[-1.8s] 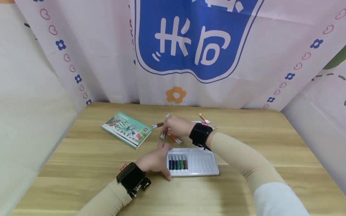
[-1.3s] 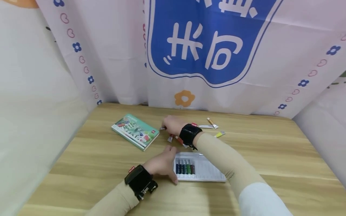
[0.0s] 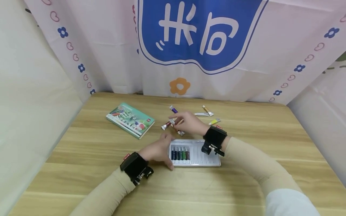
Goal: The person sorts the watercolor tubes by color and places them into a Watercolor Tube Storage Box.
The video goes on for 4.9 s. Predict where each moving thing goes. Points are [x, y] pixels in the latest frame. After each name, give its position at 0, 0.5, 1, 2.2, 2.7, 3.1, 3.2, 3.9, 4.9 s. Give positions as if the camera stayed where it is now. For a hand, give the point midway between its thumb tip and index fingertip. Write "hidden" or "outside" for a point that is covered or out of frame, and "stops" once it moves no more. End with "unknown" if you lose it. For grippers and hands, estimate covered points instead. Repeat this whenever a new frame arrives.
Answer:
brown paint tube: [174, 123] [189, 139] [192, 152] stops
right hand: [168, 123] [183, 136] [187, 148] [187, 155] [186, 157] [188, 154] [189, 153] [182, 142] [159, 123]

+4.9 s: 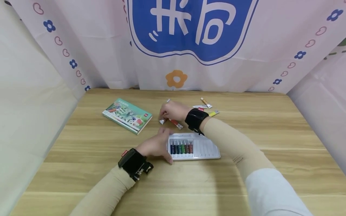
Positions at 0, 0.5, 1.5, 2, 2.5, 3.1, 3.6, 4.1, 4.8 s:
ochre paint tube: [205, 103] [205, 103] [206, 101] [206, 102] [199, 130] [200, 143] [197, 147] stops
right hand: [157, 117] [168, 110] [200, 104] [200, 105] [197, 130] [200, 141] [194, 142] [188, 141] [189, 147]

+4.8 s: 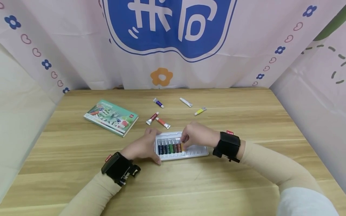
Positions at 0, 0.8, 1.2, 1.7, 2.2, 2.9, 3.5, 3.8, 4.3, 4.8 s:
orange paint tube: [163, 123] [163, 123] [163, 123] [163, 123] [160, 122] [163, 122] [175, 123] [184, 133] [191, 143] [187, 146]
right hand: [177, 147] [177, 148] [178, 144] [168, 128] [154, 123] [157, 124] [171, 123] [181, 132] [185, 137] [179, 139]

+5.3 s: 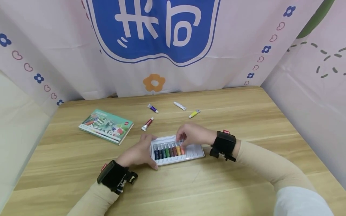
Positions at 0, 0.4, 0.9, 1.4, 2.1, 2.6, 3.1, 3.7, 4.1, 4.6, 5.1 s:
crimson paint tube: [148, 124] [148, 124] [148, 124] [148, 124] [148, 124] [148, 124] [148, 124] [148, 124] [147, 125] [147, 125] [165, 123]
right hand: [175, 146] [176, 146] [177, 150] [177, 151] [178, 153] [177, 153] [176, 146] [155, 126] [141, 124] [140, 126] [153, 123]

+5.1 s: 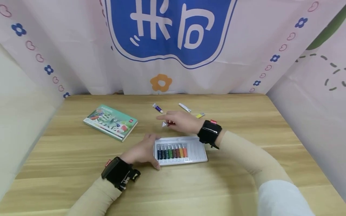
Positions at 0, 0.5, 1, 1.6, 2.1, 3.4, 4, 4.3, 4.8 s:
crimson paint tube: [170, 124] [191, 147] [189, 151] stops
purple paint tube: [158, 108] [158, 108] [158, 108] [158, 108] [158, 108] [158, 108] [155, 105] [163, 109] [178, 126]
right hand: [158, 123] [182, 141] [182, 146] [184, 151] [183, 152] [161, 112] [153, 107] [158, 107] [170, 125]

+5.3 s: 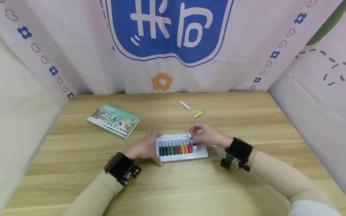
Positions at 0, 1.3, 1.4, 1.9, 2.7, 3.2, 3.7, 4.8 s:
purple paint tube: [192, 140] [194, 147] stops
white paint tube: [185, 106] [185, 106] [185, 106] [185, 106] [185, 106] [183, 104] [183, 110] [200, 143]
right hand: [185, 138] [188, 148] [188, 150] [187, 150] [184, 109] [177, 105] [180, 111] [194, 140]

